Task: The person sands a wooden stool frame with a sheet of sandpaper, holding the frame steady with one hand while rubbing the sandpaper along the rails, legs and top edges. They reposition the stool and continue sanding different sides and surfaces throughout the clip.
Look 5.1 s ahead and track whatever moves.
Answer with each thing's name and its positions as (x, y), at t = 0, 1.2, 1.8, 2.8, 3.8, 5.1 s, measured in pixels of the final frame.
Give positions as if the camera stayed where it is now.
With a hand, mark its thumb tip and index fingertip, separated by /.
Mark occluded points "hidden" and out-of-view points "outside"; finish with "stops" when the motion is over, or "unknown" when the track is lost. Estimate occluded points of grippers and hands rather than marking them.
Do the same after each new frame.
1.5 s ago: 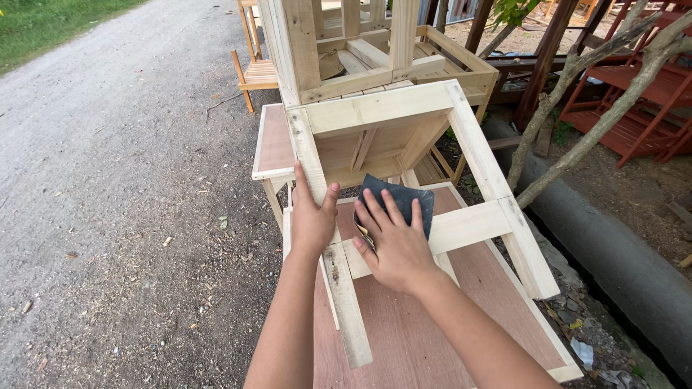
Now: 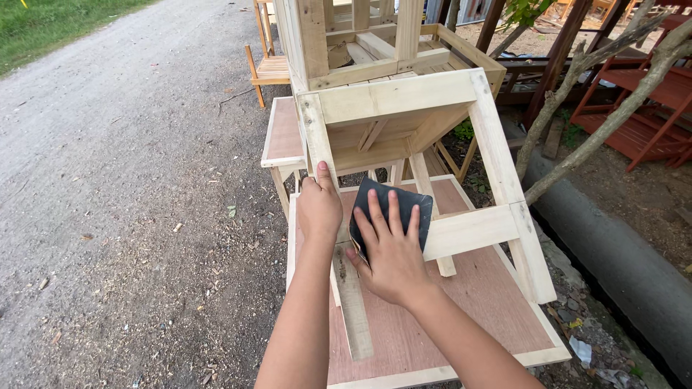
dark gray sandpaper sheet: (393, 219) (422, 224) (457, 218) (466, 221) (467, 221) (421, 231)
right hand: (349, 261)/(362, 222) (380, 256)/(386, 217) (422, 230)/(433, 195) (426, 244)/(430, 208) (439, 235)/(437, 211) (401, 267)/(383, 225)

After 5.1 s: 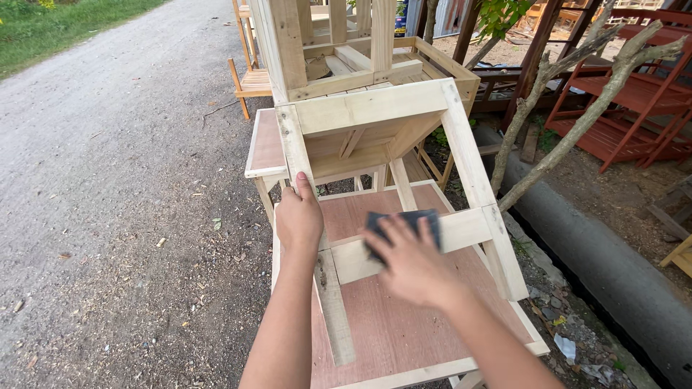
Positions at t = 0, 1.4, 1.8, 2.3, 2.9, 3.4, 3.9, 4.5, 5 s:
dark gray sandpaper sheet: (402, 234) (437, 234) (378, 245) (385, 254) (382, 243) (381, 241) (388, 246) (381, 238) (389, 237)
right hand: (385, 270)/(366, 230) (428, 263)/(397, 221) (371, 270)/(347, 241) (373, 259)/(346, 233) (373, 257)/(350, 237) (377, 255)/(350, 235) (375, 251)/(345, 224) (390, 256)/(352, 228) (397, 247)/(364, 227)

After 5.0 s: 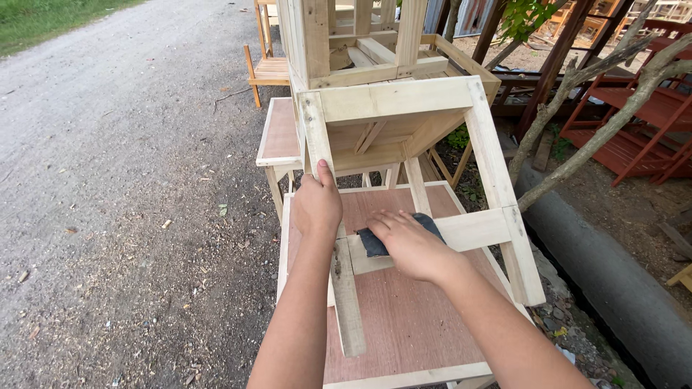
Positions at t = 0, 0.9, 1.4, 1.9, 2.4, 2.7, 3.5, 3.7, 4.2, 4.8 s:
dark gray sandpaper sheet: (400, 236) (421, 238) (435, 232) (451, 228) (459, 228) (459, 231) (457, 231) (458, 234) (445, 230) (408, 234)
right hand: (407, 247)/(375, 224) (434, 252)/(394, 216) (454, 245)/(405, 212) (469, 245)/(426, 219) (478, 242)/(434, 219) (484, 247)/(432, 216) (482, 249)/(431, 214) (478, 245)/(431, 213) (457, 246)/(413, 210) (421, 256)/(378, 224)

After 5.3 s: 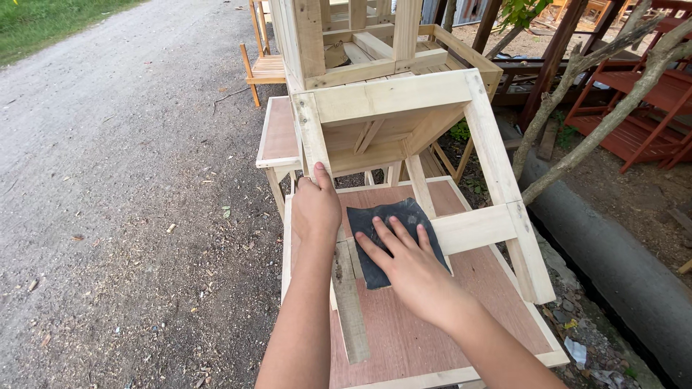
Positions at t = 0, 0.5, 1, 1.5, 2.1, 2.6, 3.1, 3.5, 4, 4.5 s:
dark gray sandpaper sheet: (396, 242) (395, 251) (385, 236) (383, 227) (395, 263) (402, 260) (421, 228) (442, 227) (491, 207) (513, 222)
right hand: (395, 258)/(356, 224) (372, 293)/(360, 238) (346, 287)/(358, 234) (339, 279)/(357, 226) (345, 290)/(363, 236) (350, 290)/(363, 239) (368, 260)/(387, 217) (388, 250)/(410, 210) (431, 222)/(458, 194) (464, 224)/(491, 196)

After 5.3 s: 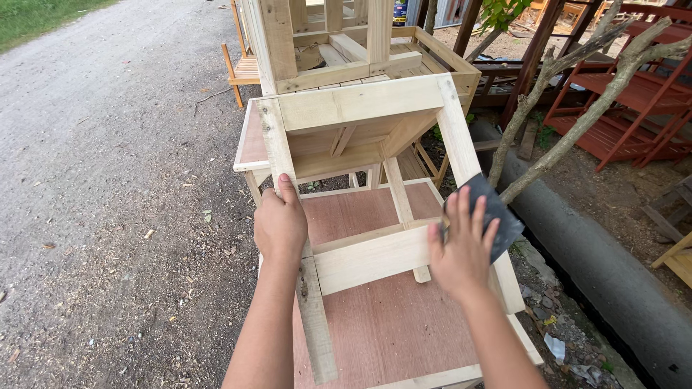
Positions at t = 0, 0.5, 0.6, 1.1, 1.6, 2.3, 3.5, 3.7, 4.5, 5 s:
dark gray sandpaper sheet: (481, 218) (410, 246) (428, 233) (480, 209) (492, 213) (391, 248) (369, 259) (438, 204) (450, 258) (470, 284)
pale wooden stool frame: (373, 186) (371, 185) (370, 184) (372, 184) (374, 185) (373, 184) (379, 185) (381, 191) (385, 218) (398, 232)
left hand: (284, 175)/(284, 202) (282, 176)/(283, 200) (282, 175)/(282, 200) (284, 173)/(282, 198) (284, 177)/(286, 201) (284, 174)/(286, 199) (285, 179)/(291, 199) (284, 187)/(295, 207) (292, 170)/(297, 200) (311, 177)/(310, 199)
right hand: (425, 224)/(450, 194) (375, 251)/(399, 211) (383, 247)/(407, 207) (416, 219)/(447, 193) (439, 217)/(469, 192) (334, 272)/(355, 227) (322, 295)/(328, 242) (385, 217)/(398, 190) (438, 291)/(409, 253) (479, 301)/(441, 264)

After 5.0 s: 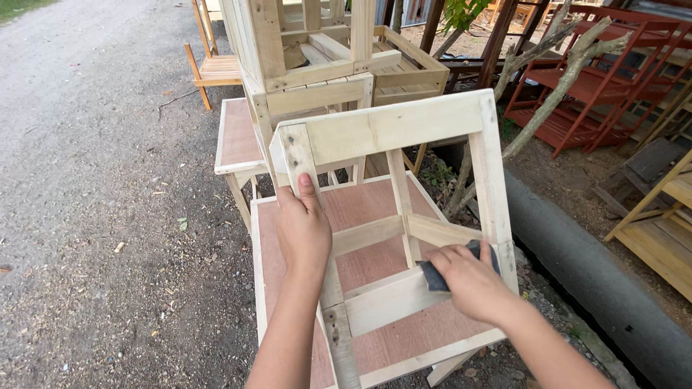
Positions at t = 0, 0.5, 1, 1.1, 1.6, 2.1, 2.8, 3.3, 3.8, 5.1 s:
dark gray sandpaper sheet: (458, 266) (434, 281) (438, 235) (405, 252) (373, 272) (380, 267) (376, 265) (382, 270) (384, 266) (441, 247)
pale wooden stool frame: (391, 221) (380, 223) (382, 198) (380, 198) (382, 196) (382, 196) (383, 196) (386, 199) (386, 197) (377, 198)
left hand: (306, 173)/(303, 196) (287, 161)/(294, 193) (306, 156)/(308, 176) (304, 153)/(305, 176) (303, 156)/(301, 176) (303, 155)/(303, 178) (304, 153)/(305, 175) (305, 156)/(307, 174) (307, 156)/(305, 180) (295, 154)/(297, 180)
right hand: (467, 280)/(430, 250) (418, 302)/(399, 259) (430, 253)/(409, 228) (397, 275)/(372, 248) (397, 279)/(375, 246) (391, 273)/(370, 247) (377, 274)/(348, 254) (370, 274)/(341, 255) (382, 279)/(344, 259) (456, 254)/(420, 235)

